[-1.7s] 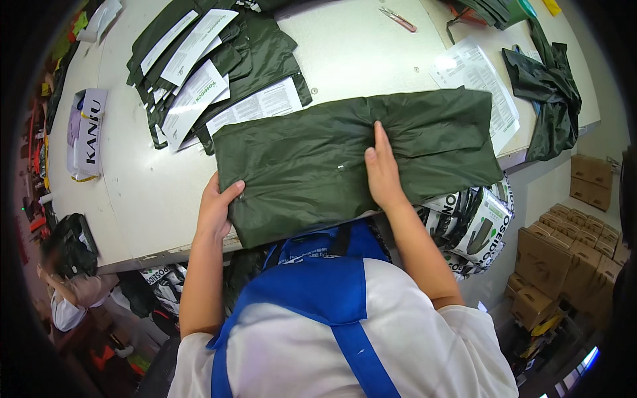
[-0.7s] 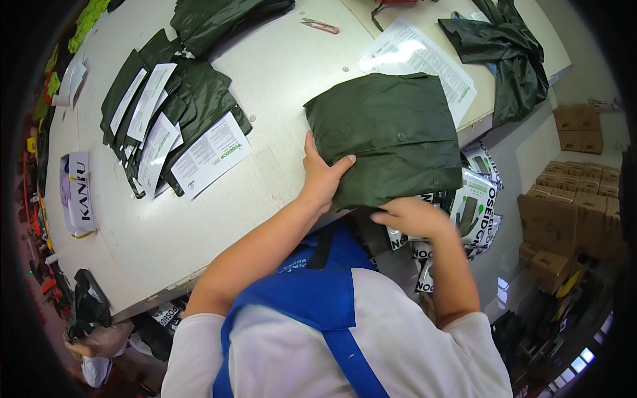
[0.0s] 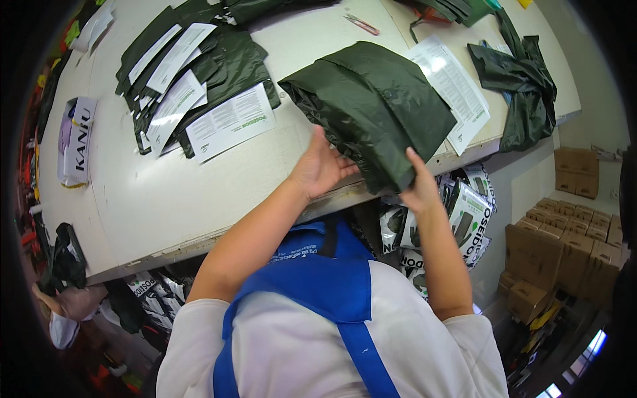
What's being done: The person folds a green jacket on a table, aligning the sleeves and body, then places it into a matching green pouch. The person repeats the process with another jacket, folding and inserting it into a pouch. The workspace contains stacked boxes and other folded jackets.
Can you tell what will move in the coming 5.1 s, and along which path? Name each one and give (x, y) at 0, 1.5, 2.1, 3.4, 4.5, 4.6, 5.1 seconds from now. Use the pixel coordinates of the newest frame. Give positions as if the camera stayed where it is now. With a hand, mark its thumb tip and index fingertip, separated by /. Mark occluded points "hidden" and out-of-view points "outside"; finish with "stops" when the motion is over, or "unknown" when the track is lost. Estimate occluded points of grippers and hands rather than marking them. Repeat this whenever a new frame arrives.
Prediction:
green jacket: (373, 109) (287, 165) (243, 222) (298, 157) (294, 156) (293, 156) (226, 209)
green pouch with printed label: (145, 48) hidden hidden (139, 54) (139, 220) stops
left hand: (307, 124)/(344, 127) (313, 200)/(315, 193) (214, 182)/(203, 161) (131, 83)/(126, 86) (183, 242)/(187, 241) (188, 243)/(193, 242) (186, 224)/(179, 213)
right hand: (410, 149)/(397, 145) (321, 192)/(334, 140) (314, 232)/(283, 182) (334, 195)/(341, 153) (327, 189)/(325, 161) (328, 189)/(325, 161) (268, 216)/(246, 178)

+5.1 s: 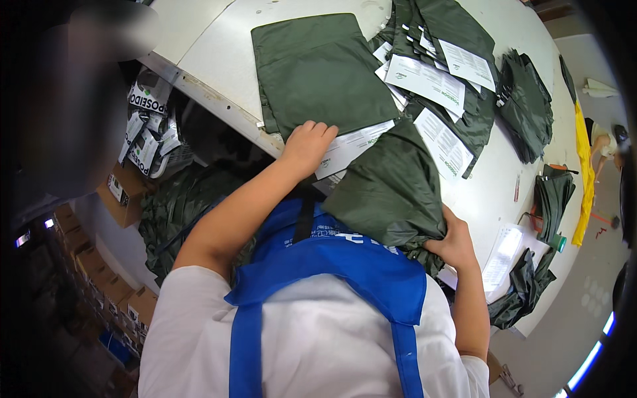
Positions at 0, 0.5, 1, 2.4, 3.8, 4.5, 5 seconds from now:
green jacket: (390, 191) (375, 187) (389, 159) (395, 172) (427, 239) (420, 231) (413, 230)
green pouch with printed label: (323, 92) (322, 89) (332, 81) (402, 90) (478, 173) (450, 184) (443, 179)
left hand: (325, 143)/(336, 130) (322, 141)/(334, 134) (308, 134)/(314, 124) (362, 144)/(359, 107) (396, 236)/(413, 204) (415, 217)/(423, 202) (401, 227)/(416, 197)
right hand: (429, 241)/(435, 202) (425, 222)/(417, 184) (412, 194)/(419, 165) (411, 177)/(422, 154) (453, 230)/(470, 216) (452, 222)/(447, 221) (425, 203)/(438, 189)

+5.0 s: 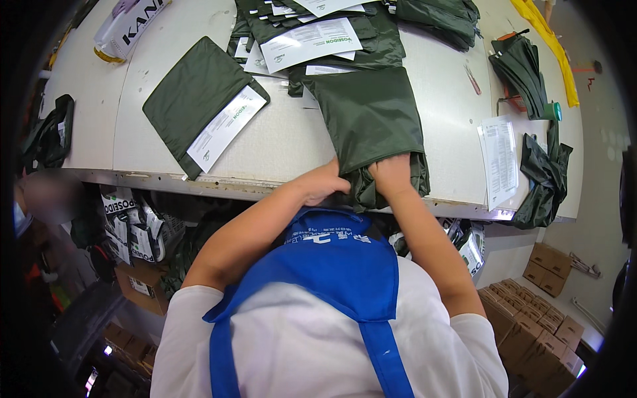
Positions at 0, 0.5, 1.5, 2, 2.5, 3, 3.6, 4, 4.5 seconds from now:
green jacket: (370, 187) (358, 180) (351, 188) (354, 197) (358, 207) (369, 150) (374, 162) (405, 162) (405, 163)
green pouch with printed label: (370, 119) (365, 118) (370, 124) (369, 130) (364, 142) (411, 166) (409, 192) (421, 195) (430, 188)
left hand: (349, 192)/(356, 153) (344, 195)/(344, 154) (339, 185)/(334, 146) (337, 197)/(332, 156) (329, 195)/(324, 165) (363, 131)/(352, 123) (375, 146)/(359, 146) (406, 169)/(397, 151) (404, 143)/(390, 140)
right hand: (368, 153)/(374, 132) (352, 130)/(364, 109) (339, 124)/(349, 97) (374, 167)/(379, 151) (387, 185)/(395, 178) (386, 207)/(379, 208) (392, 124)/(397, 115) (433, 147)/(418, 127) (418, 139)/(412, 135)

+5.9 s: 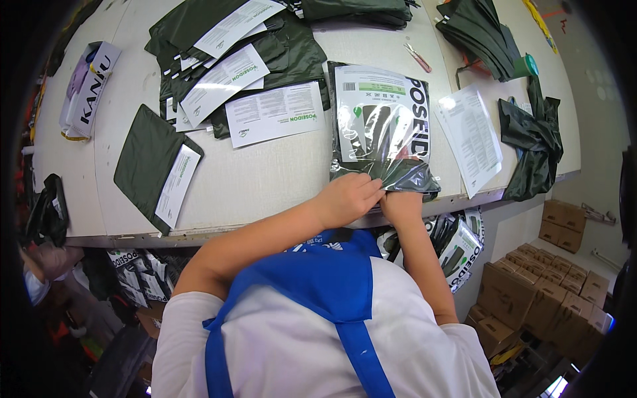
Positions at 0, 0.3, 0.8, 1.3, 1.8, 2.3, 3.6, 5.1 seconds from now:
green jacket: (398, 177) (396, 175) (396, 184) (361, 197) (340, 169) (350, 170) (358, 180) (343, 182)
green pouch with printed label: (381, 127) (380, 124) (384, 130) (431, 136) (375, 189) (378, 192) (382, 200) (378, 189)
left hand: (371, 200)/(382, 191) (365, 197)/(382, 183) (359, 195)/(382, 186) (372, 182)/(384, 111) (329, 149)/(321, 155) (341, 154)/(335, 156) (347, 169)/(348, 161) (313, 163)/(312, 157)
right hand: (381, 181)/(397, 153) (379, 175)/(397, 149) (432, 199)/(440, 186) (504, 181)/(505, 98) (366, 127)/(369, 118) (355, 132)/(361, 128) (383, 144)/(372, 133) (365, 142)/(365, 119)

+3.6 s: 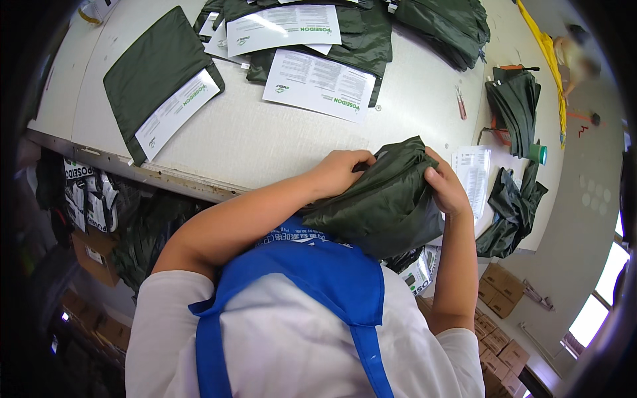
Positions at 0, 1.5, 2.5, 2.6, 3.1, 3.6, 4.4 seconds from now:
green jacket: (378, 189) (360, 184) (387, 157) (386, 156) (374, 168) (365, 188) (350, 172)
green pouch with printed label: (393, 217) (392, 204) (409, 173) (409, 173) (402, 163) (386, 178) (375, 164)
left hand: (370, 173)/(372, 166) (339, 153)/(342, 147) (360, 164)/(358, 163) (361, 166)/(359, 164) (362, 169)/(358, 168) (348, 160)/(344, 159) (325, 162)/(321, 152)
right hand: (425, 171)/(409, 153) (395, 156)/(404, 135) (381, 187)/(393, 162) (377, 186)/(388, 161) (371, 187)/(374, 163) (348, 181)/(351, 171) (359, 144)/(364, 122)

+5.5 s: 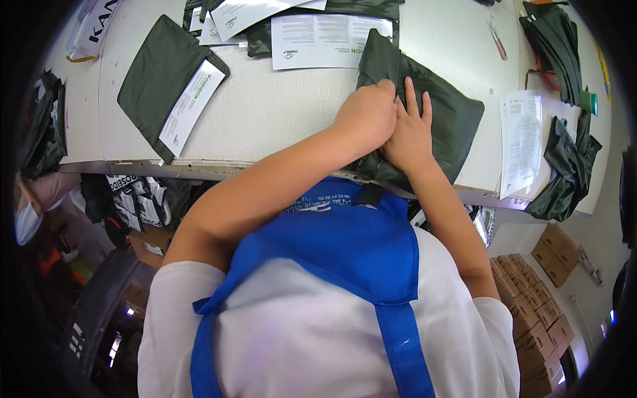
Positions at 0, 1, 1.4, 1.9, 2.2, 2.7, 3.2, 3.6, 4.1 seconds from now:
green jacket: hidden (406, 106) (385, 88) hidden hidden hidden hidden hidden hidden
green pouch with printed label: (420, 114) (427, 140) (402, 135) (373, 155) (378, 157) (465, 174) (551, 211) (558, 166) (533, 213)
left hand: (394, 107)/(387, 103) (391, 102)/(383, 97) (343, 159)/(340, 150) (345, 165)/(336, 166) (337, 169)/(327, 170) (370, 160)/(368, 116) (413, 196)/(444, 162) (277, 122)/(276, 89) (201, 222)/(184, 230)
right hand: (373, 126)/(382, 99) (370, 173)/(366, 166) (362, 151)/(366, 151) (381, 104)/(387, 105) (378, 70)/(385, 71) (390, 140)/(426, 115) (563, 258)/(564, 241) (560, 202)/(555, 202) (392, 117)/(390, 92)

